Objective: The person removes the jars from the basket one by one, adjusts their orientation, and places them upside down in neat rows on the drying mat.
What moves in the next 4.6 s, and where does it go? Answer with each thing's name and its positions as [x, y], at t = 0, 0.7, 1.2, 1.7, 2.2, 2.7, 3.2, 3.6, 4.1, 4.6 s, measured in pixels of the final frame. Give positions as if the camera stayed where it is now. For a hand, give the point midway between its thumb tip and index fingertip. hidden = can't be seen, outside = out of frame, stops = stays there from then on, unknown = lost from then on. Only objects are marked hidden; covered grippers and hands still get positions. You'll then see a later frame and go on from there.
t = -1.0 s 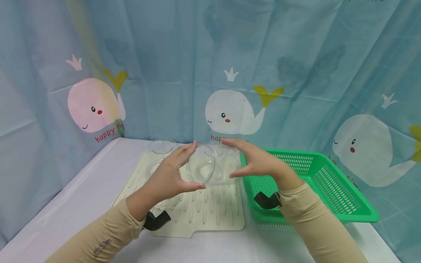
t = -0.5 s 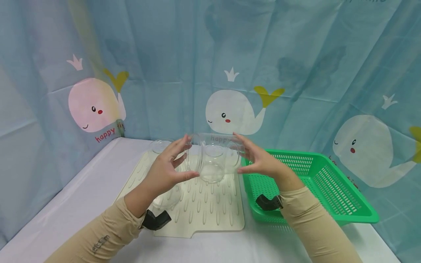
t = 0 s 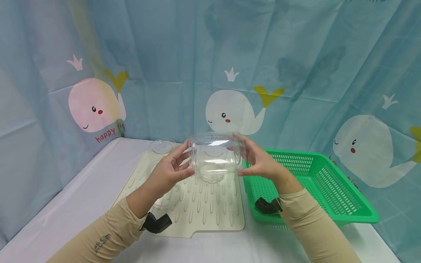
clear plastic jar: [217, 153] [216, 154] [223, 150] [228, 157] [223, 167] [222, 179] [219, 184] [214, 187] [213, 189] [213, 190]
left hand: [187, 154] [189, 160] [167, 146] [141, 150] [136, 172] [136, 186] [136, 186] unknown
right hand: [230, 153] [235, 145] [239, 143] [238, 150] [233, 158] [225, 166] [220, 169] [214, 172] [213, 178] [212, 175]

